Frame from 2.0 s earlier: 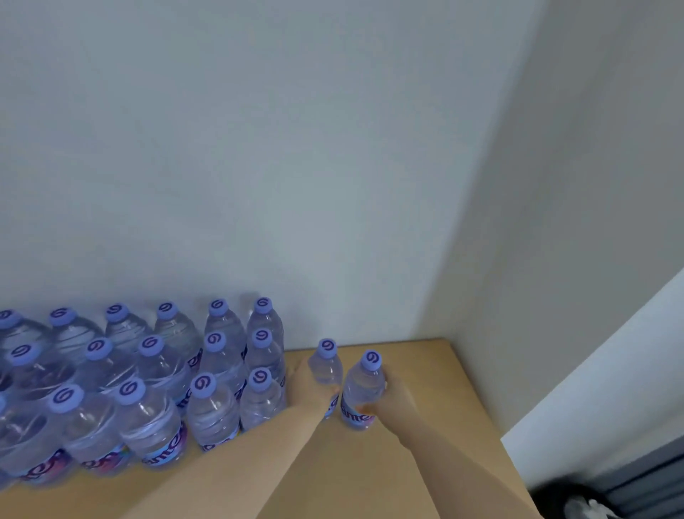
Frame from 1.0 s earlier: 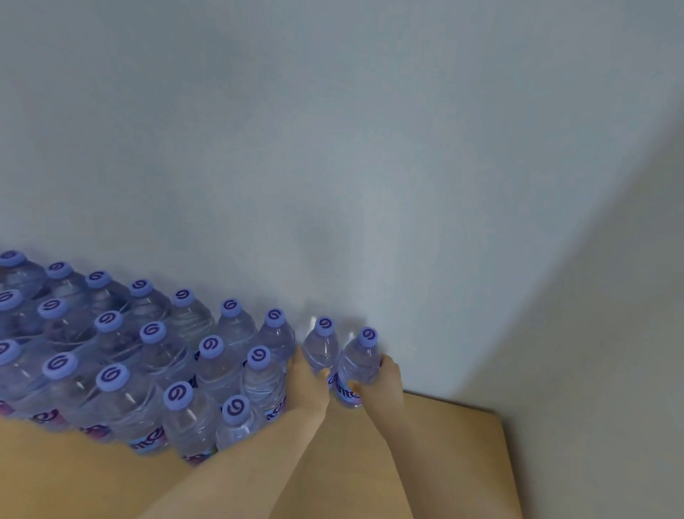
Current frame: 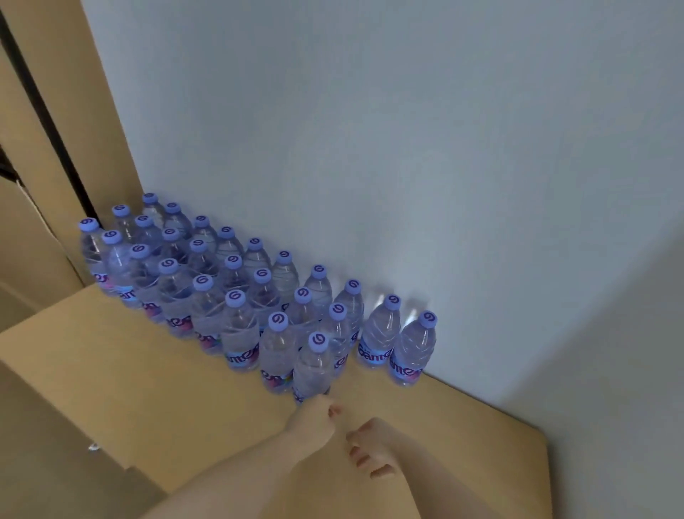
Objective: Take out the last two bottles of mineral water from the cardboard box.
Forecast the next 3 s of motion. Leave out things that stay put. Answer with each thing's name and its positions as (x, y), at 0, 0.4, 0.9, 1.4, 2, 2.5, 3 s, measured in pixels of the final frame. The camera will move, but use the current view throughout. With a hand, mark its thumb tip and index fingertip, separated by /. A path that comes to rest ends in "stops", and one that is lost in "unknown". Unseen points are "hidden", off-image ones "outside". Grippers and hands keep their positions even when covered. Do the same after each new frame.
left hand: (328, 413)/(340, 408) (162, 436)/(179, 425) outside outside outside outside outside
right hand: (349, 437)/(349, 450) (200, 439)/(213, 445) outside outside outside outside outside

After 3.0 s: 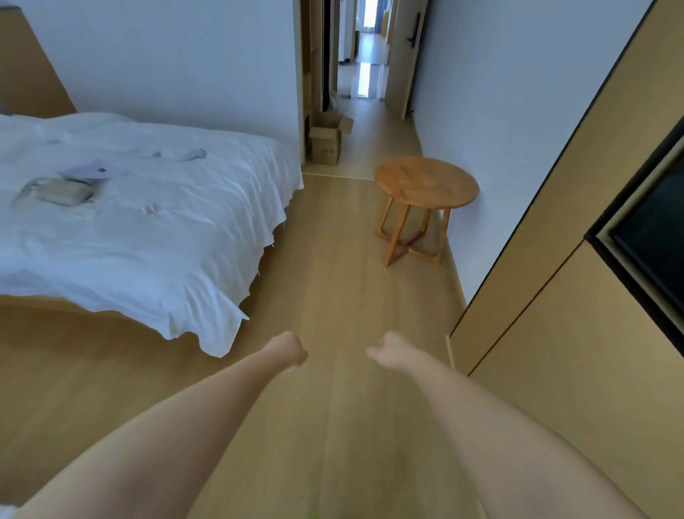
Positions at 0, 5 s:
left hand: (292, 350)/(292, 364) (325, 96)/(324, 100)
right hand: (367, 348)/(383, 346) (334, 86)/(333, 89)

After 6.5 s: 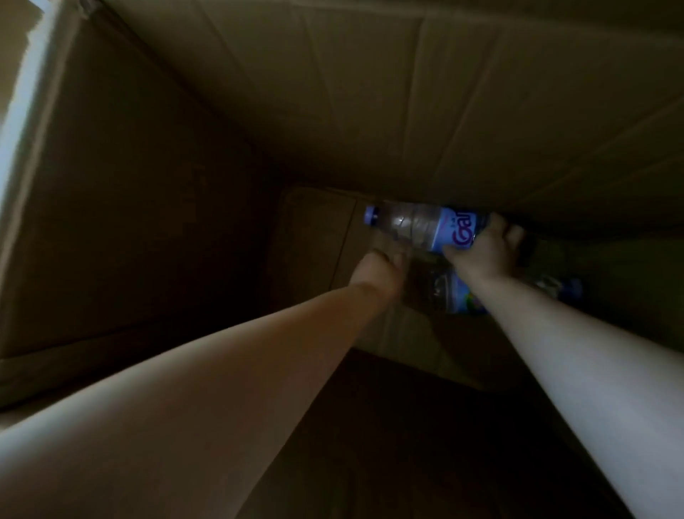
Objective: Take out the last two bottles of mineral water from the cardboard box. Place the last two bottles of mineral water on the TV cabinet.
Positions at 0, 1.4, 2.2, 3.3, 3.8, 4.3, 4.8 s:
clear water bottle with blue cap: (433, 228) (383, 277) (243, 383) hidden hidden hidden hidden
clear water bottle with blue cap: (494, 292) (482, 290) (430, 350) hidden hidden hidden hidden
left hand: (398, 252)/(393, 266) (409, 286)/(375, 279) (348, 353)/(356, 357) unknown
right hand: (447, 250)/(487, 219) (447, 275)/(452, 299) (429, 361)/(391, 357) unknown

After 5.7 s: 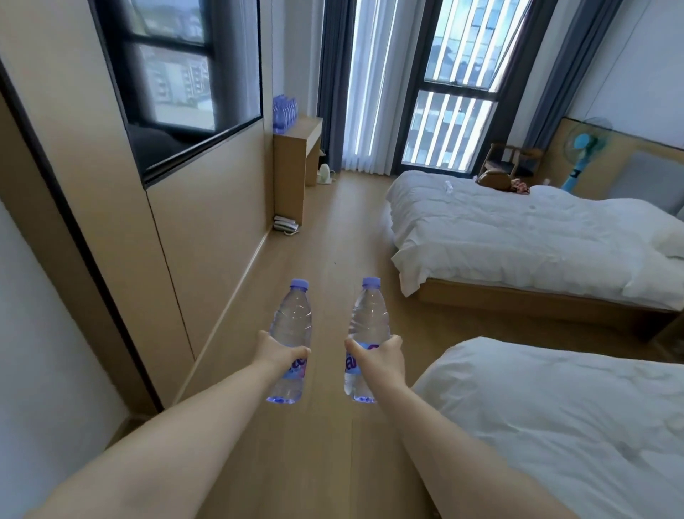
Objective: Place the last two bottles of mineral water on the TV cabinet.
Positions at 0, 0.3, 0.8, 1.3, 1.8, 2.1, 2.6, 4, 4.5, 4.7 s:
clear water bottle with blue cap: (290, 342) (312, 263) (303, 190) (322, 166) (332, 151) (330, 139) (329, 131) (313, 113) (306, 109) (302, 109)
clear water bottle with blue cap: (367, 341) (366, 254) (346, 189) (349, 168) (349, 149) (344, 139) (345, 131) (320, 112) (313, 109) (308, 108)
left hand: (310, 350)/(282, 339) (328, 268)/(303, 263) (314, 192)/(300, 192) (331, 167)/(318, 166) (339, 152)/(328, 151) (336, 140)/(326, 138) (335, 131)/(325, 132) (318, 112)/(312, 114) (311, 108)/(303, 111) (306, 107)/(298, 109)
right hand: (345, 337)/(376, 337) (351, 252)/(373, 254) (336, 187)/(351, 191) (341, 167)/(352, 169) (344, 149)/(352, 151) (339, 139)/(347, 141) (341, 131)/(347, 132) (318, 110)/(319, 113) (311, 108)/(312, 109) (307, 107)/(306, 109)

